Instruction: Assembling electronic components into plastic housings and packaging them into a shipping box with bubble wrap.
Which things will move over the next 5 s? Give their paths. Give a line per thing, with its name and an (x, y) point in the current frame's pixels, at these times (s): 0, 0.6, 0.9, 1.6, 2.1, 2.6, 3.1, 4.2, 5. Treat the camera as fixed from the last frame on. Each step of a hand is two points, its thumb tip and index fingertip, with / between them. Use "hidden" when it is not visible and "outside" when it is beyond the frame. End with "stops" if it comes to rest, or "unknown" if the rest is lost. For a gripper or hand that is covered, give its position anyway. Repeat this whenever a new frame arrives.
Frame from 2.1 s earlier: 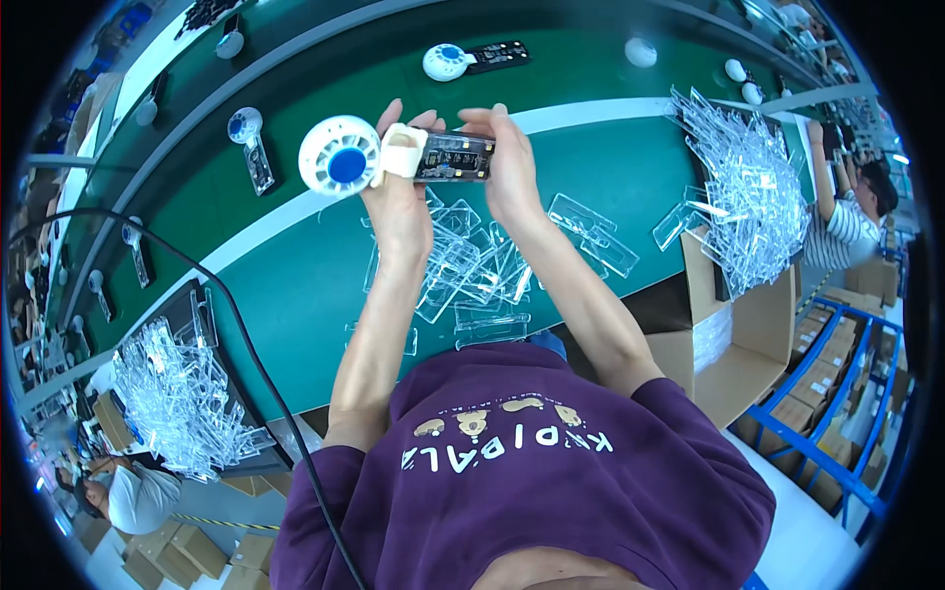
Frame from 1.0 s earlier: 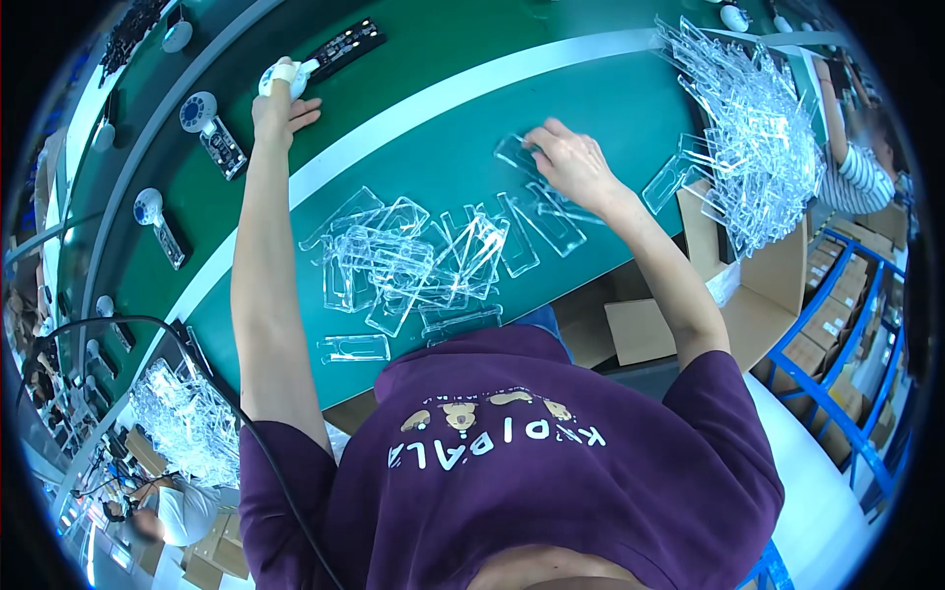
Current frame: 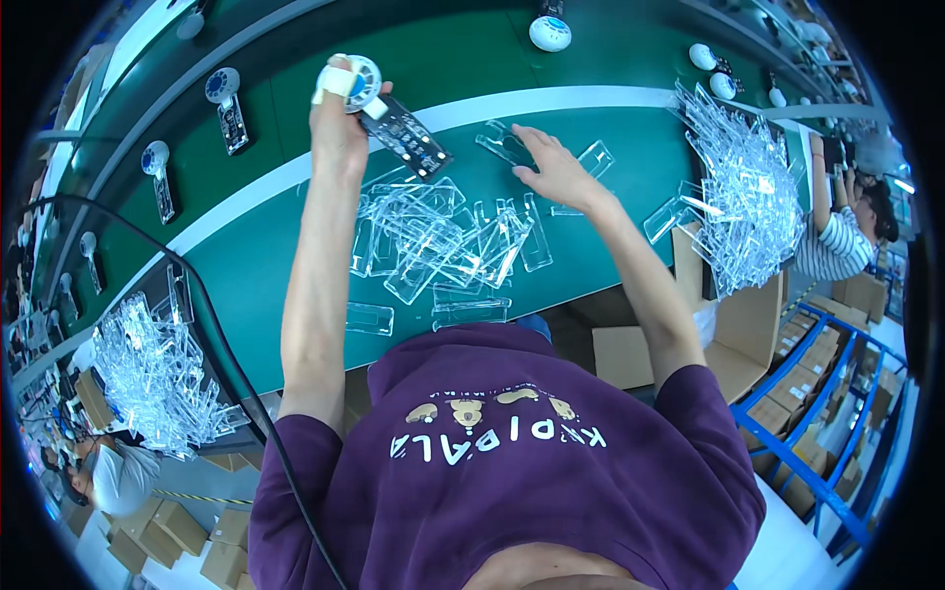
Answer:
white handheld fan with black handle: (384, 115) (370, 128) (360, 124) (425, 143) (303, 72) (193, 137) stops
white handheld fan with black handle: (551, 27) (551, 27) (551, 27) (551, 27) (551, 27) (410, 31) (378, 85) (398, 134) (305, 76)
clear plastic cover: (505, 145) (383, 151) (376, 149) (468, 131) (318, 92) (201, 155) stops
clear plastic cover: hidden (582, 203) (582, 203) (582, 203) (582, 203) (581, 167) (502, 99) (450, 137) (325, 104)
clear plastic cover: (591, 164) (591, 164) (591, 164) (591, 164) (579, 173) (562, 163) (562, 163) (562, 163) (552, 156)
left hand: (336, 62)/(355, 66) (379, 75)/(364, 78) (357, 77)/(352, 73) (454, 149)/(428, 114) (282, 69)/(275, 78) (403, 54)/(358, 58) (348, 36)/(334, 41) (454, 118)/(428, 83) (346, 43)/(335, 54)
right hand: (527, 176)/(509, 134) (425, 165)/(429, 115) (421, 164)/(428, 111) (516, 97)/(472, 123) (602, 165)/(582, 142) (603, 182)/(601, 162) (533, 134)/(534, 95) (513, 99)/(475, 106) (556, 165)/(578, 146)

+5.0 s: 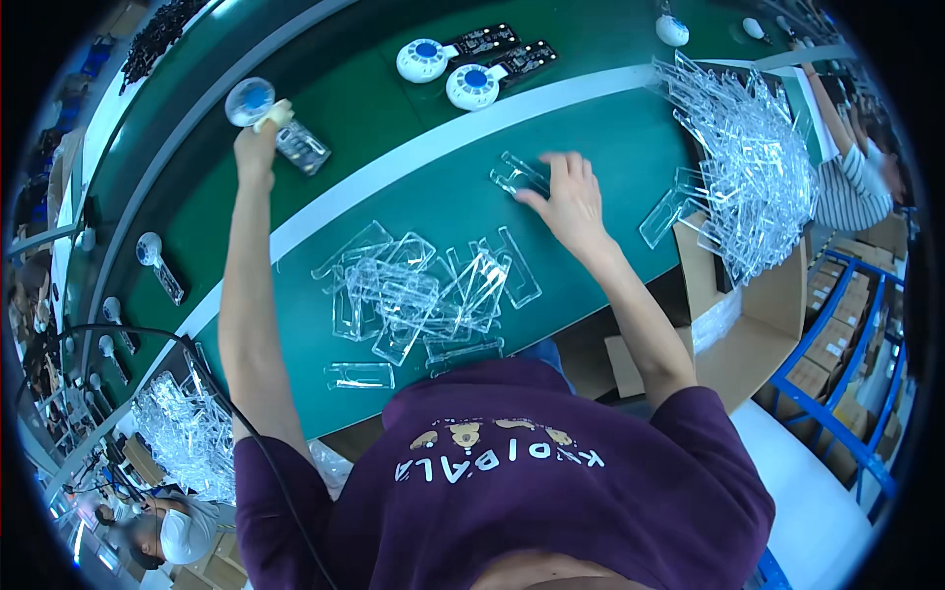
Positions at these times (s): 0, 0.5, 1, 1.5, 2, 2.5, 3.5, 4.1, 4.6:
white handheld fan with black handle: (275, 124) (226, 154) stops
white handheld fan with black handle: (495, 77) (477, 81) (356, 115) (282, 235) (229, 305) (232, 324) (157, 342) stops
white handheld fan with black handle: (450, 52) (450, 52) (450, 52) (450, 52) (450, 52) (450, 52) (219, 190) (369, 207) (438, 166)
clear plastic cover: (301, 147) (238, 168) stops
clear plastic cover: (521, 177) (555, 167) (486, 165) (314, 235) (279, 284) (282, 277) (178, 310) stops
clear plastic cover: (517, 267) (517, 267) (517, 267) hidden hidden hidden (513, 264) (550, 237) (471, 200)
left hand: (283, 105)/(280, 115) (461, 98)/(418, 91) (364, 80)/(330, 83) (259, 155)/(276, 149) (281, 205)/(302, 173) (317, 233)/(296, 208) (242, 144)/(177, 157) (308, 153)/(336, 142) (408, 124)/(409, 120)
right hand: (530, 183)/(550, 157) (554, 176)/(551, 154) (488, 189)/(493, 137) (364, 217)/(352, 160) (339, 240)/(312, 188) (386, 138)/(368, 175) (530, 271)/(536, 236) (559, 229)/(560, 207) (474, 202)/(469, 151)

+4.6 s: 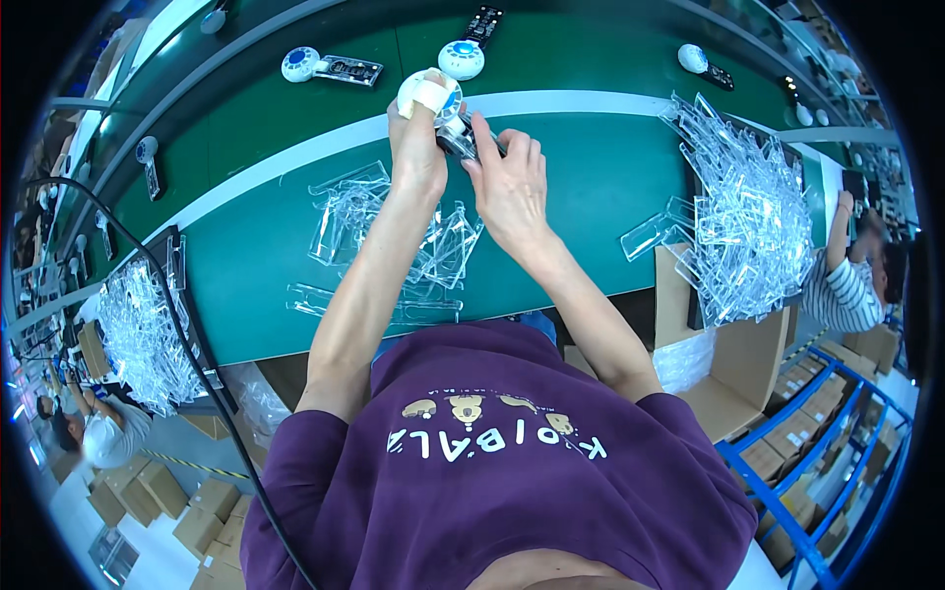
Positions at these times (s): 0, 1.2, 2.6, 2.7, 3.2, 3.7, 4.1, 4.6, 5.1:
white handheld fan with black handle: (447, 115) (454, 63) (189, 128) stops
white handheld fan with black handle: (468, 47) (468, 47) (363, 130) (370, 121) (340, 94) (319, 125) (240, 114) (179, 144) (133, 188)
white handheld fan with black handle: (703, 65) (703, 65) (703, 65) (703, 65) (703, 65) (703, 65) (703, 65) (703, 65) (449, 37)
clear plastic cover: (465, 139) (476, 62) (202, 119) stops
clear plastic cover: hidden hidden (378, 142) (382, 135) (383, 111) (374, 118) (322, 122) (224, 152) (141, 193)
clear plastic cover: hidden hidden (395, 191) (395, 191) (395, 191) (395, 191) (395, 191) (344, 196) (399, 189)
left hand: (434, 77)/(436, 80) (485, 82)/(449, 58) (356, 75)/(356, 77) (383, 68)/(380, 72) (375, 75)/(369, 66) (395, 120)/(378, 95) (315, 104)/(313, 97) (212, 129)/(183, 143) (442, 26)/(416, 41)
right hand: (471, 163)/(479, 117) (532, 65)/(502, 77) (475, 171)/(472, 122) (453, 161)/(450, 115) (445, 154)/(443, 101) (479, 96)/(445, 112) (386, 93)/(376, 119) (373, 189)/(359, 175) (447, 201)/(418, 180)

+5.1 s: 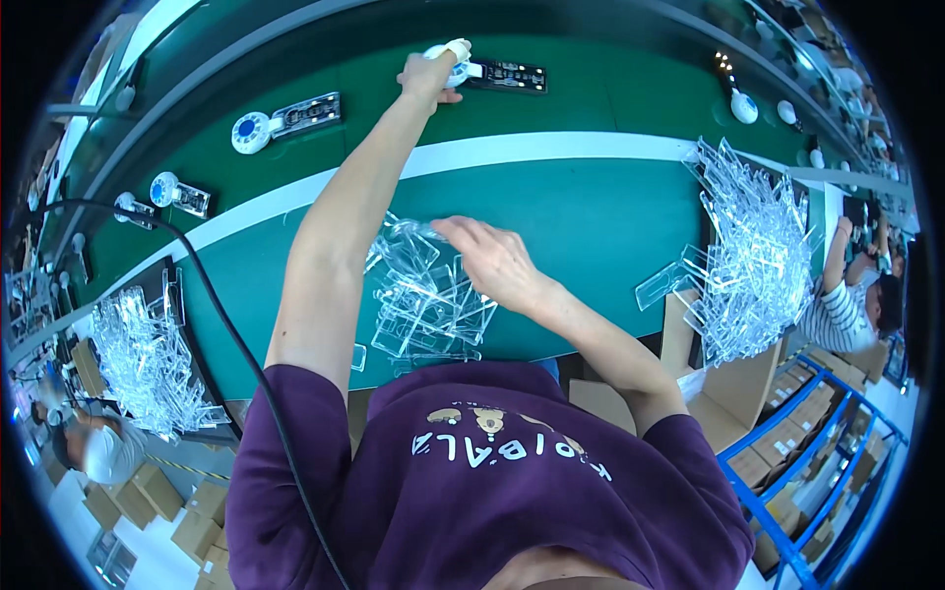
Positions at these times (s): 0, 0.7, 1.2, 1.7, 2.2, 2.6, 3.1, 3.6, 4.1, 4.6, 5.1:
white handheld fan with black handle: (484, 69) (455, 163) (428, 195) (410, 231) (497, 310) (518, 305) (306, 131) (125, 230) stops
white handheld fan with lit LEDs: (740, 97) (740, 97) (740, 97) (740, 97) (740, 97) (740, 97) (740, 97) (740, 97) (611, 41) (511, 8) (319, 143)
clear plastic cover: (421, 236) (480, 139) (477, 135) (472, 147) (479, 167) (491, 197) (343, 117) (270, 144) (217, 170) stops
clear plastic cover: hidden (419, 236) (419, 236) (419, 236) (419, 236) (419, 236) (419, 236) (409, 210) (575, 215) (577, 208) (428, 140)
left hand: (468, 47)/(436, 59) (451, 65)/(424, 73) (455, 67)/(406, 63) (447, 116)/(446, 92) (486, 184)/(445, 123) (524, 253)/(474, 170) (311, 84)/(317, 90) (298, 91)/(299, 82) (616, 86)/(570, 39) (475, 39)/(413, 1) (243, 90)/(302, 62)
right hand: (471, 251)/(442, 229) (487, 174)/(507, 127) (484, 170)/(501, 120) (481, 182)/(491, 124) (558, 135)/(512, 132) (564, 121)/(528, 143) (396, 190)/(402, 175) (420, 223)/(412, 199) (585, 212)/(572, 193) (597, 206)/(573, 191) (429, 165)/(445, 115)

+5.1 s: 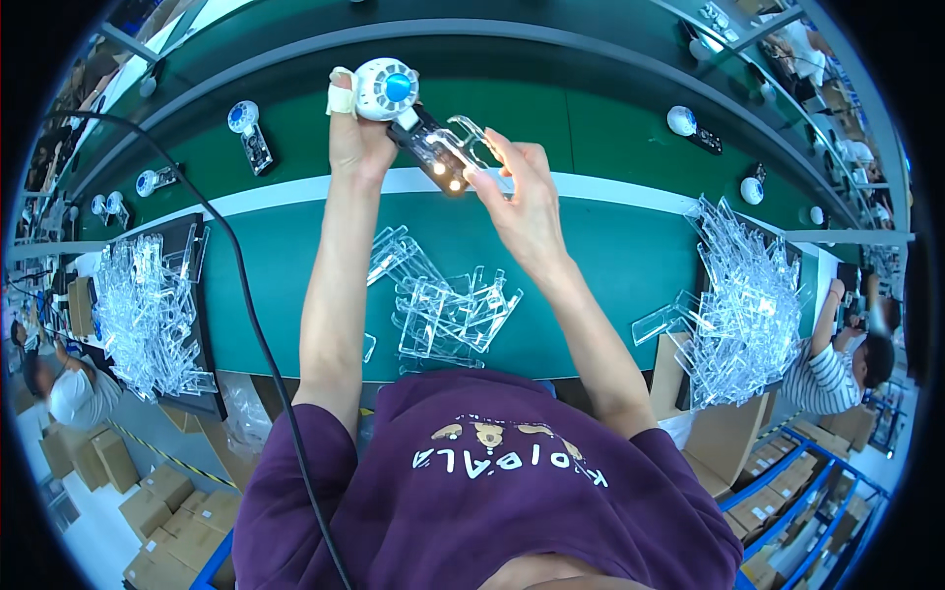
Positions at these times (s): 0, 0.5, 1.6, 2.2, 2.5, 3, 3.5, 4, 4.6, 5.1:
white handheld fan with lit LEDs: (413, 121) (407, 146) (439, 126) (292, 107) stops
white handheld fan with black handle: (691, 127) (691, 127) (691, 127) (691, 127) (691, 127) (691, 127) (691, 127) (528, 82) (484, 149) (490, 164)
clear plastic cover: (480, 152) (448, 166) (473, 145) (302, 121) stops
clear plastic cover: (388, 254) hidden hidden (371, 259) (422, 231) (523, 235) (584, 273) (571, 255) (538, 255) (506, 196)
clear plastic cover: (366, 347) (366, 347) (366, 347) (366, 347) (343, 336) (381, 281) hidden hidden hidden (382, 267)
left hand: (332, 73)/(380, 67) (347, 83)/(399, 65) (451, 112)/(451, 103) (305, 178)/(301, 167) (343, 310)/(326, 294) (388, 213)/(365, 194) (509, 83)/(486, 88) (540, 57)/(493, 42) (470, 96)/(445, 99) (498, 125)/(464, 116)
right hand: (474, 176)/(492, 138) (445, 189)/(471, 137) (503, 126)/(481, 143) (400, 249)/(400, 238) (463, 226)/(463, 221) (546, 238)/(544, 229) (579, 265)/(588, 261) (561, 274)/(581, 243) (545, 276)/(556, 239) (505, 222)/(521, 173)

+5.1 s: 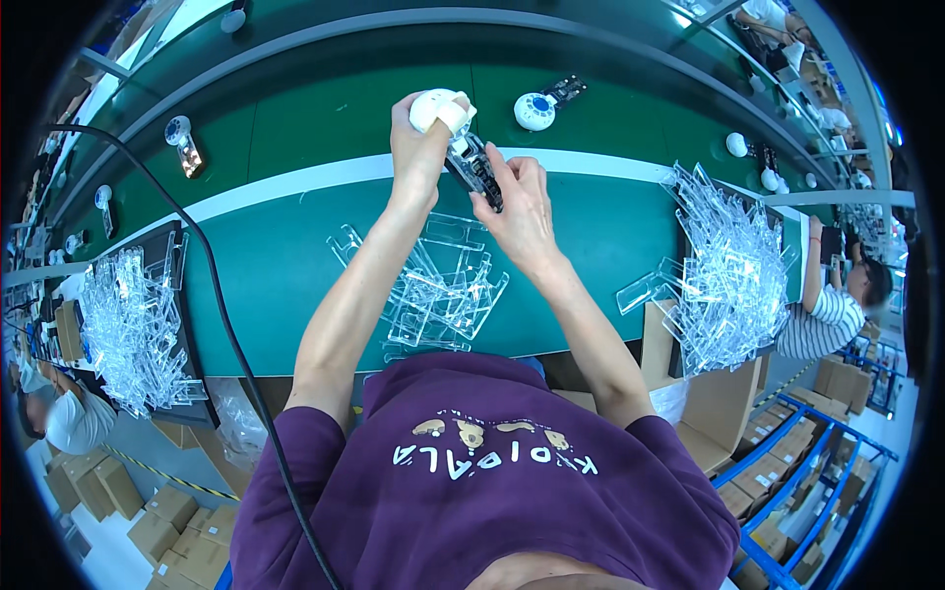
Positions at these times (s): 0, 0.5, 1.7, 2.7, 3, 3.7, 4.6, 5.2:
white handheld fan with black handle: (458, 140) (441, 135) (307, 96) (240, 113) stops
white handheld fan with black handle: (546, 103) (546, 103) (546, 103) (453, 106) (451, 147) (461, 133) (495, 99) (455, 56)
clear plastic cover: (475, 168) (481, 163) (320, 114) (243, 129) stops
clear plastic cover: (455, 232) (455, 232) (429, 223) (528, 219) (507, 184) (485, 165) (506, 128) (459, 74)
clear plastic cover: (641, 291) (641, 291) (641, 291) (641, 291) (641, 291) (641, 291) (641, 291) (612, 247)
left hand: (463, 101)/(429, 97) (459, 129)/(461, 109) (310, 95)/(295, 101) (409, 55)/(389, 47) (421, 84)/(420, 92) (455, 121)/(466, 116) (446, 94)/(442, 92) (547, 91)/(515, 77)
right hand: (477, 198)/(490, 147) (482, 183)/(493, 128) (432, 225)/(434, 203) (529, 244)/(544, 206) (502, 214)/(527, 171) (473, 189)/(495, 138) (571, 199)/(571, 209) (596, 282)/(610, 260)

